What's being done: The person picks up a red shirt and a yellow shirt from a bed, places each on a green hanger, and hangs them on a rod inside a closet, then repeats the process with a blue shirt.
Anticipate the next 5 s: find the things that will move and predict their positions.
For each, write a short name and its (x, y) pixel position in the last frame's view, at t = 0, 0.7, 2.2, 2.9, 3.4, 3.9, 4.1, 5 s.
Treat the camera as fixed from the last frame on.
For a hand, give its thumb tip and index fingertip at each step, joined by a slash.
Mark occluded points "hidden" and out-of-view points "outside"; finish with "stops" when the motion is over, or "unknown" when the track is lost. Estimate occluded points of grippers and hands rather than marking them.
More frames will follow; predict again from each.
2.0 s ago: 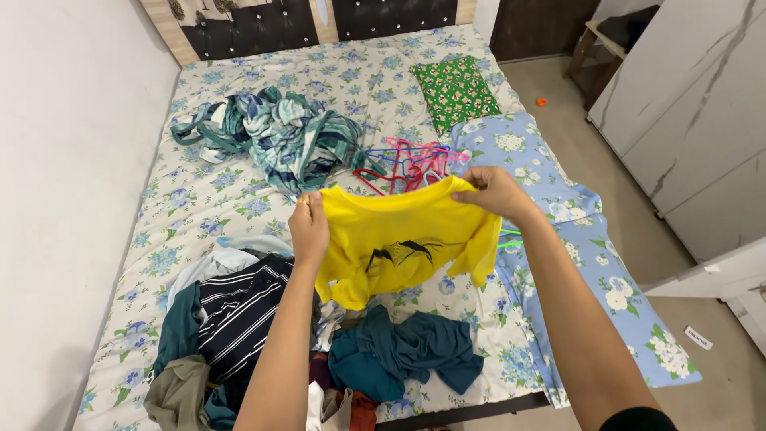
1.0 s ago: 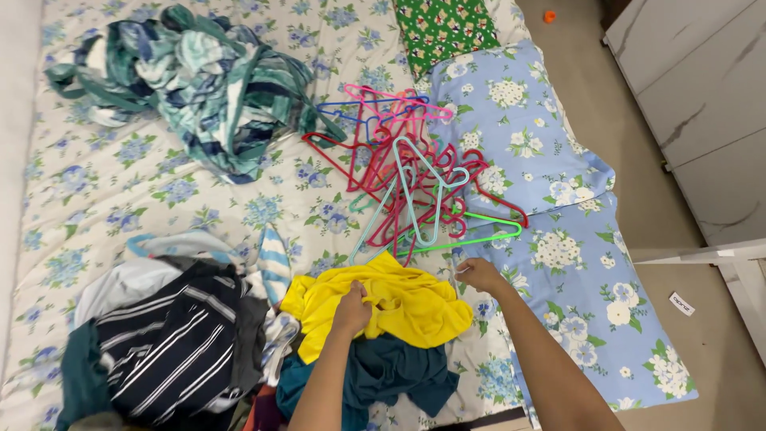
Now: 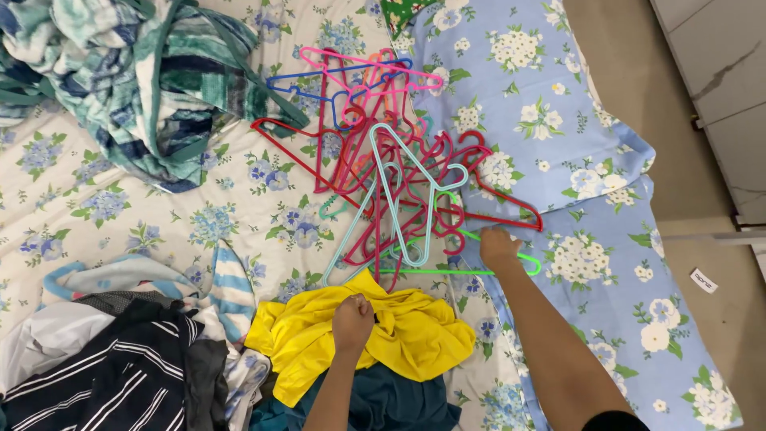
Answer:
yellow printed T-shirt: (365, 335) (328, 357) outside outside outside outside outside outside
bright green plastic hanger: (467, 254) (464, 293) outside outside outside outside outside hidden
left hand: (369, 306)/(360, 314) (364, 329)/(348, 339) (205, 356)/(207, 339) (281, 372)/(288, 351) (337, 383)/(345, 358) outside outside outside
right hand: (485, 244)/(485, 236) (475, 281)/(476, 261) outside outside/(337, 416) outside outside outside outside

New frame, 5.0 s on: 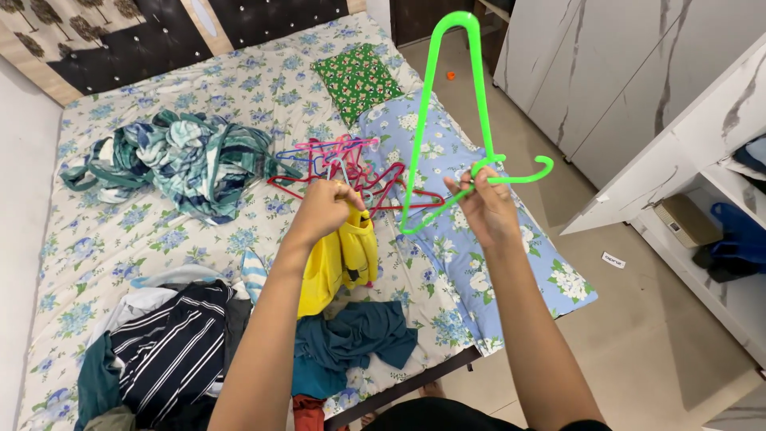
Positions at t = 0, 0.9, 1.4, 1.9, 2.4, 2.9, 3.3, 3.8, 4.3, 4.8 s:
yellow printed T-shirt: (340, 254) (379, 256) (399, 270) (403, 286) (392, 261) (399, 241) (399, 256) (391, 262) (383, 273) (385, 280)
bright green plastic hanger: (461, 144) (397, 217) (404, 239) (409, 249) (418, 215) (393, 153) (382, 164) (384, 184) (382, 195) (409, 193)
left hand: (343, 205)/(361, 206) (310, 223)/(315, 213) (321, 243)/(330, 227) (386, 254)/(398, 240) (365, 231)/(366, 224) (334, 187)/(331, 179) (353, 187)/(335, 184) (337, 202)/(333, 200) (356, 211)/(348, 197) (370, 220)/(363, 212)
right hand: (483, 173)/(477, 179) (440, 225)/(437, 218) (451, 249)/(451, 243) (413, 261)/(413, 254) (436, 223)/(437, 204) (467, 166)/(472, 160) (456, 172)/(459, 166) (452, 190)/(453, 185) (441, 201)/(445, 193) (375, 222)/(384, 213)

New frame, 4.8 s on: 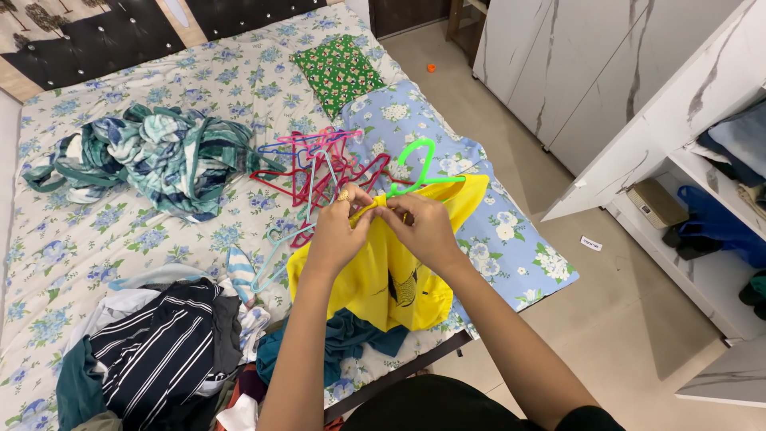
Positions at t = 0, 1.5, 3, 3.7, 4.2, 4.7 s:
yellow printed T-shirt: (389, 269) (389, 252) (392, 244) (379, 235) (410, 236) (472, 250)
bright green plastic hanger: (413, 182) (437, 180) (392, 159) (346, 162) (397, 163) (488, 176)
left hand: (374, 209)/(366, 202) (281, 204)/(284, 203) (350, 186)/(346, 181) (303, 186)/(301, 181) (347, 183)/(344, 175) (428, 180)/(425, 168)
right hand: (379, 211)/(388, 203) (449, 181)/(448, 181) (415, 168)/(420, 159) (490, 171)/(492, 162) (520, 193)/(533, 171) (556, 210)/(560, 198)

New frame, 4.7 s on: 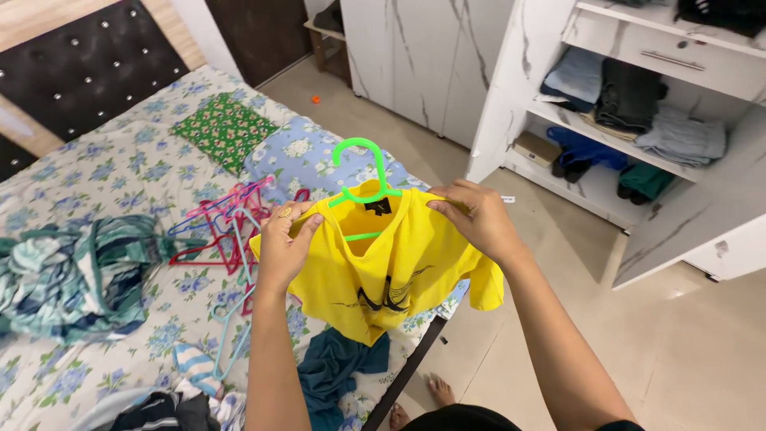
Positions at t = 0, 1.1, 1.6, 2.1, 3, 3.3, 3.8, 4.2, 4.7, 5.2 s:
yellow printed T-shirt: (381, 266) (569, 203) (610, 146) (611, 94) (665, 36) (678, 11) outside outside outside outside
bright green plastic hanger: (369, 195) (623, 100) (656, 32) outside outside outside outside outside outside outside
left hand: (319, 218)/(315, 207) (560, 108)/(545, 104) (582, 46)/(569, 45) (561, 13)/(550, 13) outside outside outside outside outside outside
right hand: (432, 204)/(433, 192) (655, 126)/(650, 118) (730, 79)/(736, 68) (737, 26)/(741, 23) outside outside outside outside outside outside

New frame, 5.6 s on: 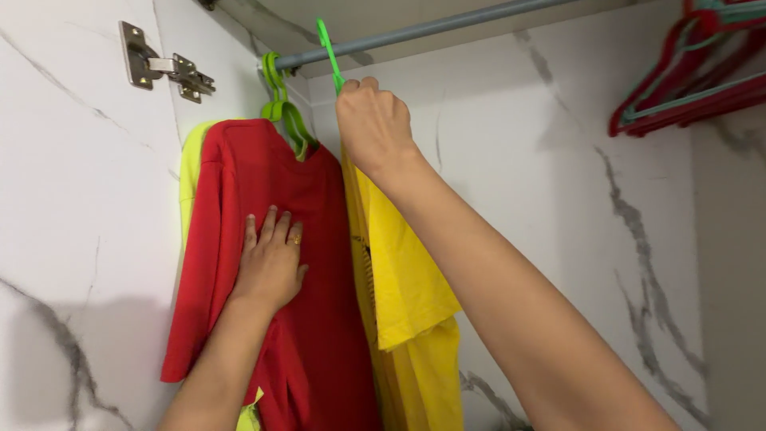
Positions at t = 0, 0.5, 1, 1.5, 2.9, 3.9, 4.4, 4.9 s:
yellow printed T-shirt: (405, 287) (326, 283) (308, 292) (311, 287) (307, 274) (313, 310) (306, 305) (310, 314)
bright green plastic hanger: (335, 72) (309, 84) (279, 97) (280, 98) (314, 131) (314, 131) hidden hidden
left hand: (302, 268)/(296, 223) (284, 207)/(280, 176) (262, 217)/(229, 173) (258, 222)/(232, 175) (254, 234)/(242, 204) outside outside outside
right hand: (360, 115)/(361, 105) (277, 128)/(290, 117) (234, 117)/(245, 120) (237, 123)/(238, 123) (268, 239)/(292, 197) (373, 393)/(376, 385) outside outside

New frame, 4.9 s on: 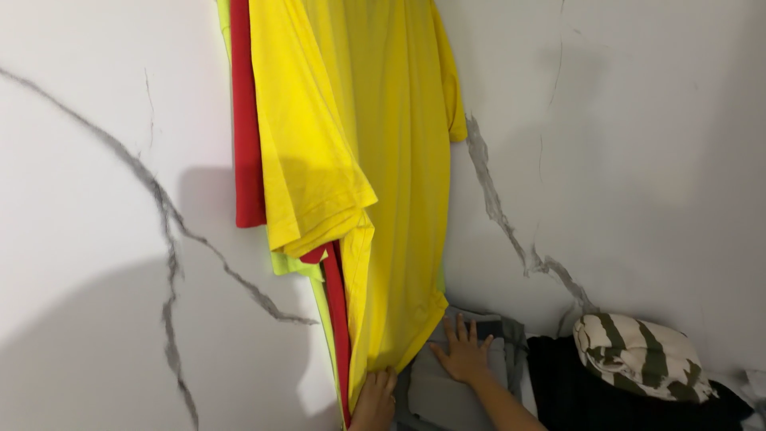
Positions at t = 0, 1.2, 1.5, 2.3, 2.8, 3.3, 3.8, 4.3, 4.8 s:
yellow printed T-shirt: (369, 174) (383, 217) (383, 217) hidden hidden hidden hidden hidden hidden
left hand: (391, 402)/(384, 391) outside outside unknown
right hand: (429, 345)/(447, 318) outside outside outside unknown

